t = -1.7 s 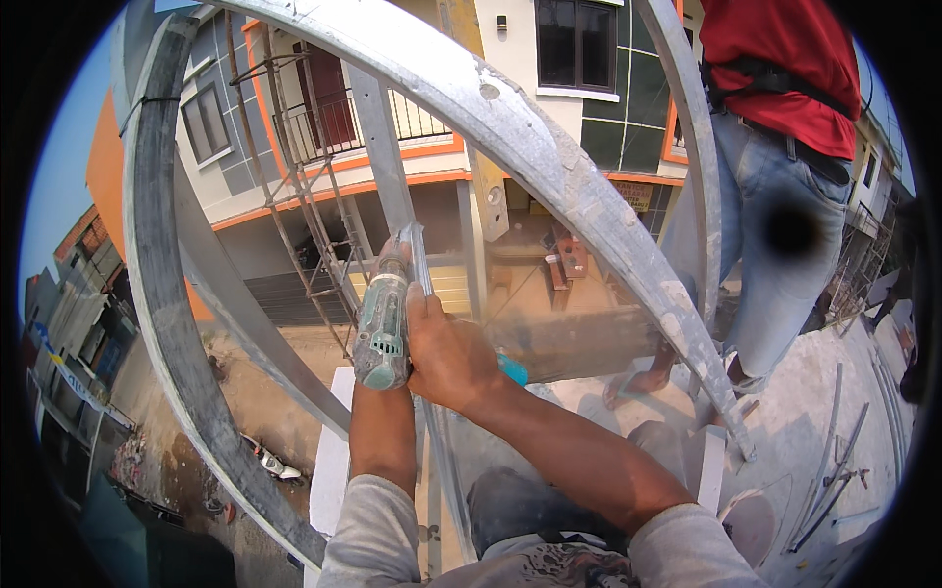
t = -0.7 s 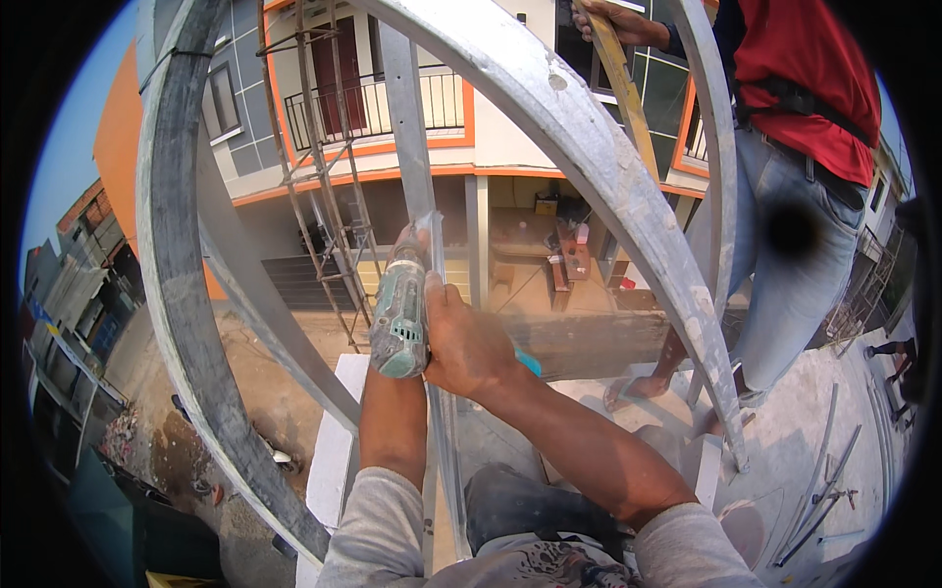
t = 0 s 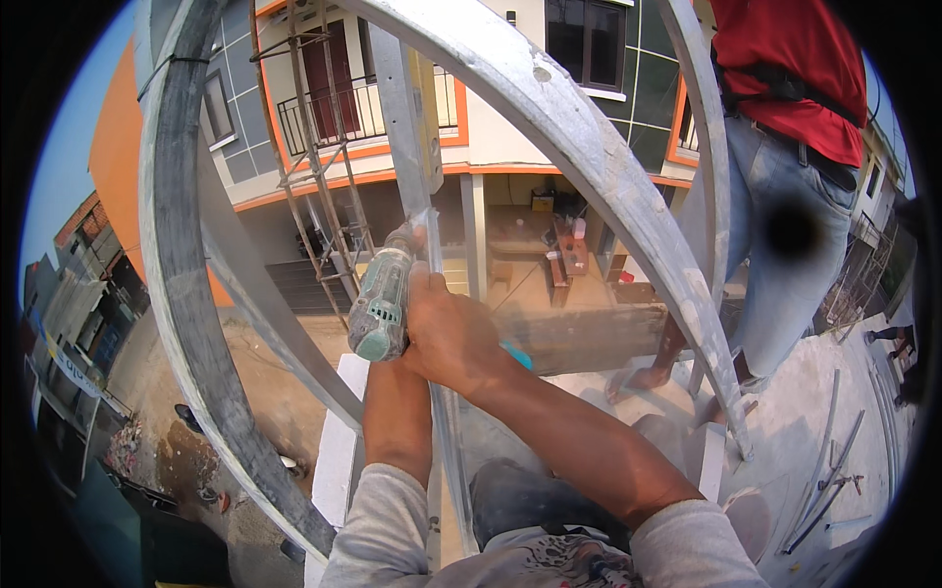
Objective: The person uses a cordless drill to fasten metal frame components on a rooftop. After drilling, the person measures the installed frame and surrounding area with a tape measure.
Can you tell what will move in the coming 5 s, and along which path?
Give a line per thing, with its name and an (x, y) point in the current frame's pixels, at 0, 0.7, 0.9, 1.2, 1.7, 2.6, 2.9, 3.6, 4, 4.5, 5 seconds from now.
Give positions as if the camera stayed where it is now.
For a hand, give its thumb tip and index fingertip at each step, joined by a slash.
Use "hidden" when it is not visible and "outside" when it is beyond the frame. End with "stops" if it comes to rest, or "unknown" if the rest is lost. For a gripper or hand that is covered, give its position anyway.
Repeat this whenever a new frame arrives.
teal cordless drill: (383, 301) (373, 298) (372, 296) (370, 297) (372, 299) (374, 299) (371, 299) (383, 293) (406, 311) (535, 386) (629, 467)
left hand: (413, 252)/(422, 244) (404, 259)/(412, 251) (401, 258)/(409, 249) (399, 258)/(407, 250) (393, 260)/(400, 251) (394, 261)/(401, 253) (397, 260)/(404, 252) (400, 260)/(408, 252) (410, 246)/(420, 241) (400, 252)/(385, 244) (527, 425)/(517, 423)
right hand: (413, 337)/(426, 276) (409, 318)/(417, 287) (407, 317)/(416, 286) (409, 318)/(418, 284) (410, 317)/(419, 285) (411, 309)/(422, 264) (409, 309)/(419, 265) (419, 309)/(425, 263) (440, 332)/(440, 268) (529, 416)/(540, 361) (615, 491)/(612, 476)

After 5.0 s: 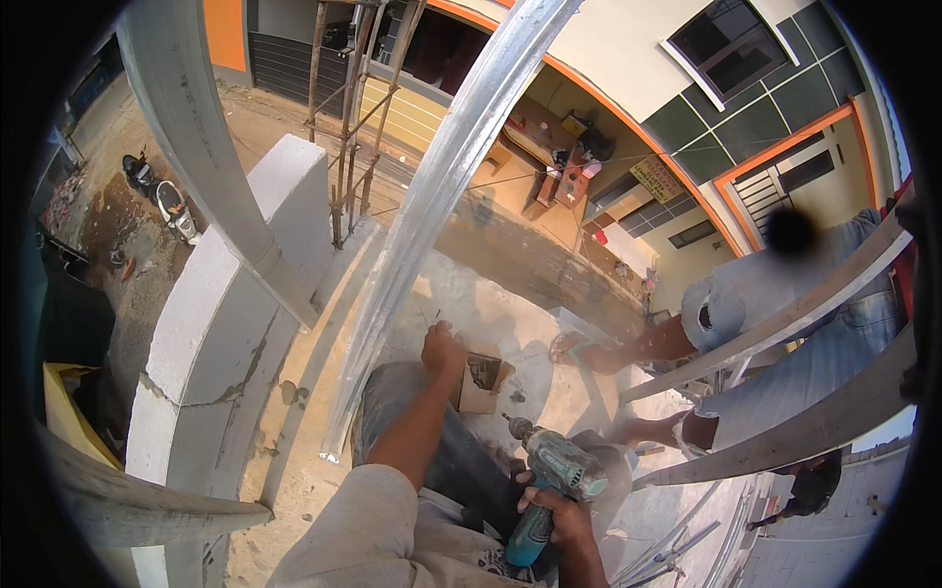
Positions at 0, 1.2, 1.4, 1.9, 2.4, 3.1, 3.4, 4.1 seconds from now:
teal cordless drill: (559, 473) (592, 432) (604, 438) (609, 442) (540, 430) (483, 137) (472, 122) (465, 112)
small screw: (439, 316) (472, 344) (477, 326) (489, 311) hidden hidden hidden hidden
left hand: (459, 335)/(448, 326) (475, 319)/(479, 318) (466, 295)/(479, 301) (464, 274)/(477, 286) (472, 204)/(494, 230) outside (532, 20)/(530, 6) (539, 11)/(535, 8)
right hand: (531, 493)/(534, 469) (563, 467)/(564, 419) (569, 479)/(576, 419) (562, 492)/(572, 423) (511, 458)/(542, 375) (436, 223)/(600, 91) (446, 207)/(584, 86) (442, 193)/(576, 75)

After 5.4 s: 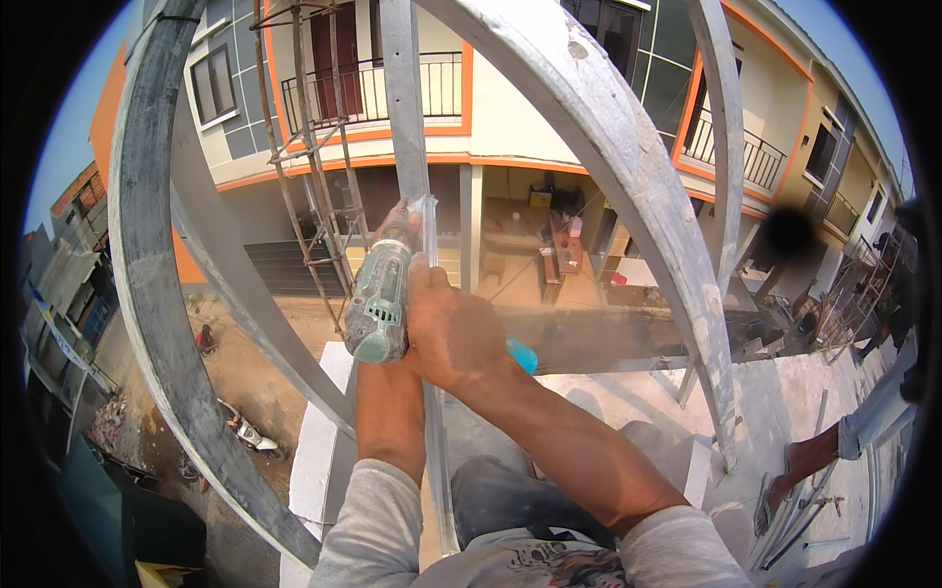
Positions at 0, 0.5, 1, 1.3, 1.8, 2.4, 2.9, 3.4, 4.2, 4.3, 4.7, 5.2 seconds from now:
teal cordless drill: (380, 298) (376, 298) (374, 298) (371, 298) (373, 297) (370, 296) (370, 295) (367, 292) (404, 352) (427, 377) (615, 469) (663, 488)
right hand: (417, 330)/(427, 262) (409, 325)/(421, 278) (417, 316)/(421, 278) (417, 308)/(420, 278) (415, 311)/(423, 272) (413, 309)/(422, 257) (412, 304)/(422, 252) (408, 290)/(417, 262) (446, 371)/(445, 299) (462, 403)/(466, 325) (598, 499)/(604, 465) (647, 515)/(650, 487)

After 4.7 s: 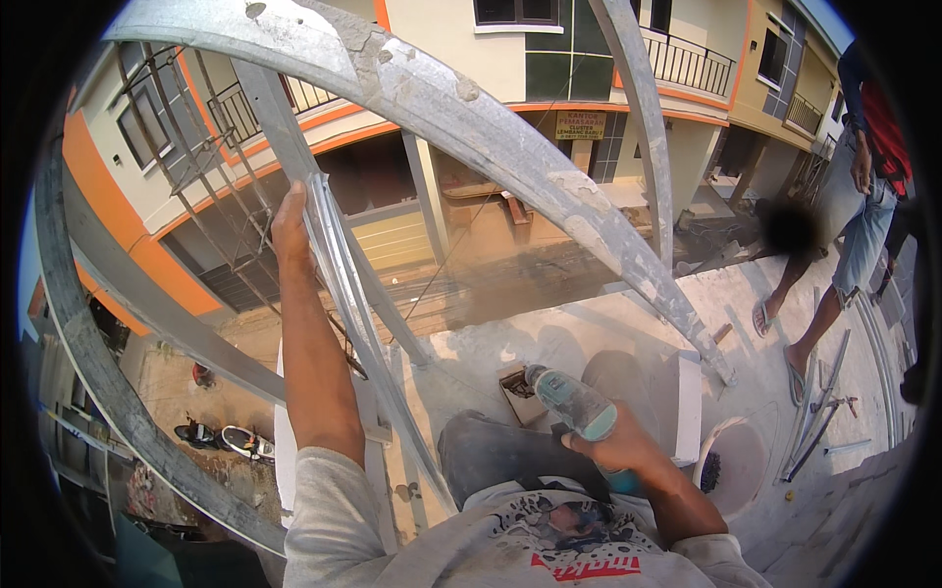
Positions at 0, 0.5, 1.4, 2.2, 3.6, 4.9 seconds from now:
teal cordless drill: (577, 407) (641, 419) (651, 444) (775, 540) (802, 549) (782, 575)
small cardboard box of screws: (521, 394) (521, 394) (501, 411) (520, 521) (735, 444) (730, 388)
left hand: (298, 186)/(314, 183) (490, 368)/(476, 361) (499, 418)/(486, 423) (495, 527)/(469, 525) (731, 429)/(697, 440) (729, 365)/(697, 374)
right hand: (564, 442)/(566, 404) (628, 451)/(627, 419) (650, 464)/(640, 457) (765, 570)/(763, 552) (802, 556)/(791, 559) (782, 582)/outside

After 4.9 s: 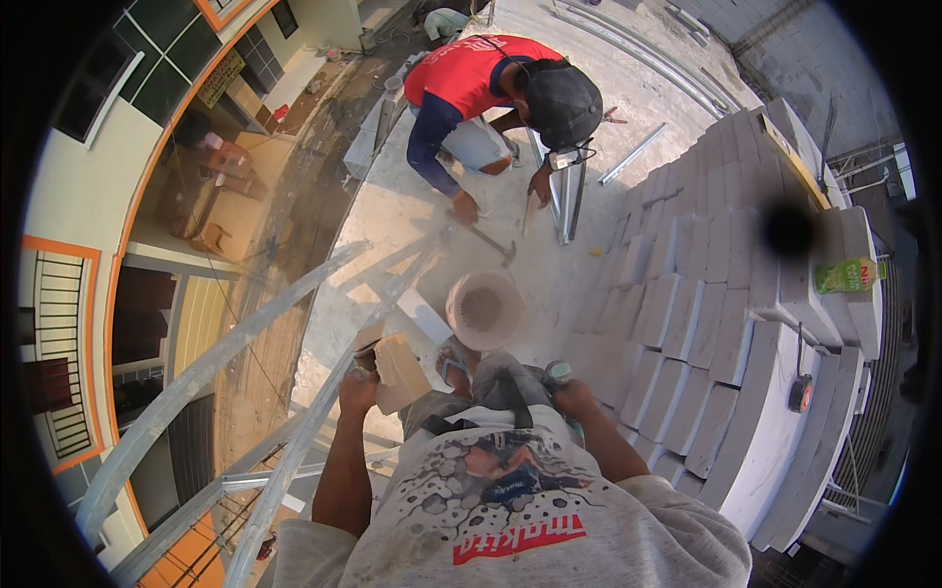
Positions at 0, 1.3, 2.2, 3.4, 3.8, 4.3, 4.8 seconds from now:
teal cordless drill: (559, 382) (589, 360) (607, 328) (571, 220) (556, 220) (564, 240) (574, 261)
small cardboard box of screws: (393, 369) (451, 341) (444, 311) (543, 222) (533, 224) (527, 234) (510, 212)
left hand: (378, 372)/(373, 378) (435, 345)/(422, 350) (430, 314)/(416, 321) (541, 232)/(526, 236) (531, 237)/(513, 235) (519, 237)/(509, 240) (504, 214)/(493, 222)
right hand: (557, 393)/(562, 392) (582, 378)/(585, 373) (600, 344)/(603, 342) (548, 223)/(557, 231) (539, 221)/(551, 235) (559, 251)/(569, 252) (570, 277)/(587, 269)

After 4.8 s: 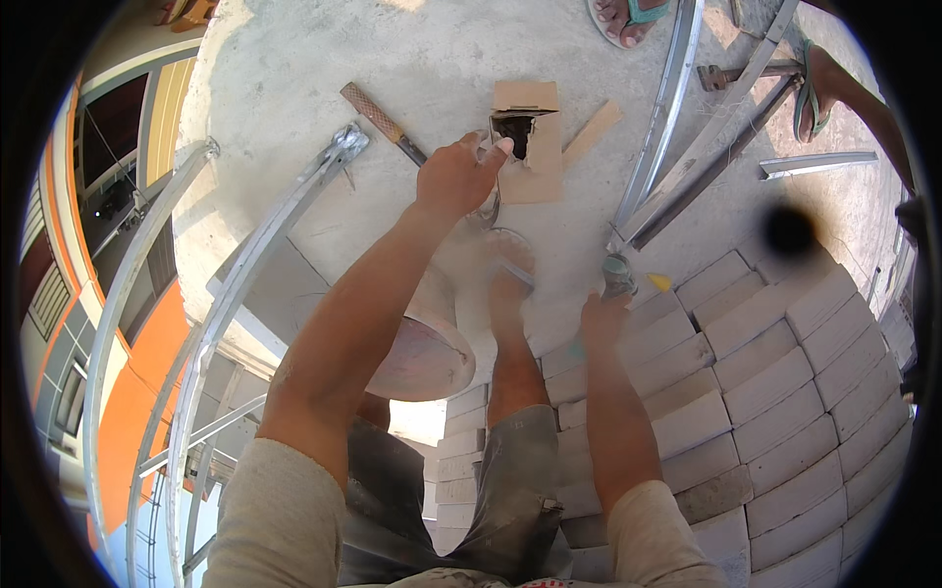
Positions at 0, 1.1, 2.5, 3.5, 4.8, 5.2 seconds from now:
teal cordless drill: (612, 285) (593, 283) stops
pale plastic bucket of nails: (417, 350) (340, 338) outside stops
left hand: (502, 150)/(473, 143) (320, 532)/(311, 482) (386, 561)/(380, 536) outside outside outside
right hand: (588, 294)/(626, 297) (470, 485)/(492, 443) outside outside outside outside

